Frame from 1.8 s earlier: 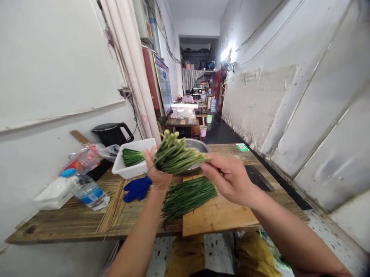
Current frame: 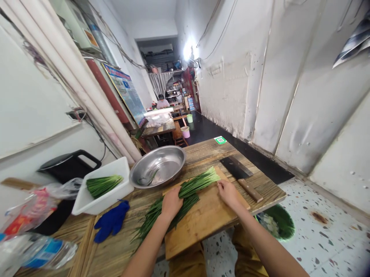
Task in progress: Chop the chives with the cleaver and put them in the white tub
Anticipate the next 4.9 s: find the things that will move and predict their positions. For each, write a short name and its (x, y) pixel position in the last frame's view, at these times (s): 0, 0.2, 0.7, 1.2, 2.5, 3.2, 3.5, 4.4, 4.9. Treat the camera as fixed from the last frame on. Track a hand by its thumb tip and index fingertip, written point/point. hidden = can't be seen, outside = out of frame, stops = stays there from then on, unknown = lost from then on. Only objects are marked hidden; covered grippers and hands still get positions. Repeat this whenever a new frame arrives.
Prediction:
skewered bunch of chives: (190, 188) (189, 189) (189, 189) (183, 194) (175, 201) (172, 206) stops
cleaver with wooden handle: (238, 172) (238, 172) (238, 172) (238, 172) (233, 168) (214, 186) (215, 187) (214, 185) (212, 180)
pile of loose chive leaves: (180, 209) (179, 211) (165, 222) hidden hidden hidden hidden hidden hidden
left hand: (179, 196)/(183, 188) (182, 198)/(181, 192) (185, 208)/(177, 185) unknown
right hand: (220, 184)/(216, 186) (220, 184)/(216, 185) (220, 183)/(216, 184) (215, 192)/(212, 193) (238, 180)/(240, 179) (222, 194)/(225, 196) stops

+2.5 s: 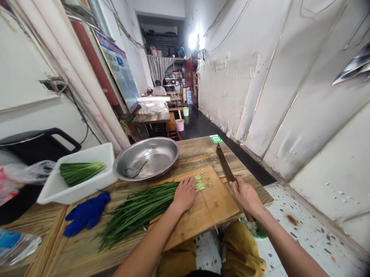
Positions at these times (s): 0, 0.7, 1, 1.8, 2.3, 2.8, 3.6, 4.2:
cleaver with wooden handle: (228, 171) (206, 188) (207, 188) (206, 186) (204, 180) (203, 175) (227, 170) (225, 174)
left hand: (198, 189)/(196, 179) (197, 189)/(195, 179) (197, 189)/(195, 179) (196, 189)/(196, 179) (196, 189)/(195, 180) (190, 202)/(184, 175) (176, 207)/(170, 182) (168, 211)/(160, 183)
right hand: (231, 184)/(232, 182) (214, 196)/(216, 198) stops

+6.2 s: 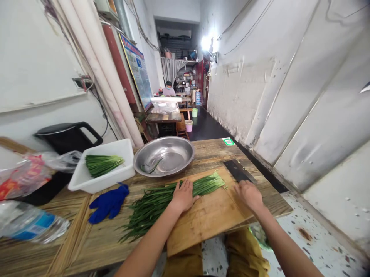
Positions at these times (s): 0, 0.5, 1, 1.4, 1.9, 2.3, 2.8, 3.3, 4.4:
skewered bunch of chives: (179, 193) (178, 194) (173, 196) (172, 198) (172, 197) (178, 194) stops
cleaver with wooden handle: (240, 175) (243, 171) (203, 191) (200, 193) (197, 193) (191, 196) (196, 191) (195, 192) (193, 187)
left hand: (198, 194)/(192, 181) (199, 196)/(191, 181) (198, 206)/(189, 179) (196, 202)/(186, 180) (195, 201)/(186, 180) (190, 202)/(186, 183) (196, 201)/(186, 181) stops
right hand: (236, 187)/(241, 189) (249, 186)/(251, 180) (212, 201)/(212, 200) (208, 203)/(209, 202) (205, 203)/(207, 203) (202, 225)/(199, 213) (207, 211)/(206, 208) (207, 213)/(205, 209) (200, 206)/(201, 202)

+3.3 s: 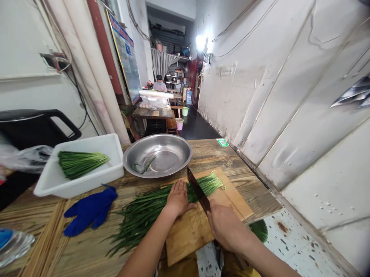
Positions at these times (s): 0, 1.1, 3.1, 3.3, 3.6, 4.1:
skewered bunch of chives: (175, 196) (176, 195) (197, 188) (197, 188) (205, 185) (212, 174)
cleaver with wooden handle: (201, 195) (197, 189) (244, 181) stops
right hand: (213, 216)/(209, 212) (203, 209)/(203, 204) unknown

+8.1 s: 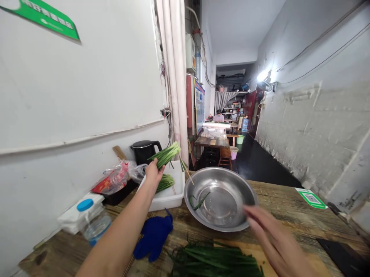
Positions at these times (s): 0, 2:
skewered bunch of chives: (166, 155) (159, 180)
left hand: (157, 159)/(157, 160) (153, 169)/(151, 168)
right hand: (236, 212)/(228, 200) (174, 184)/(173, 184)

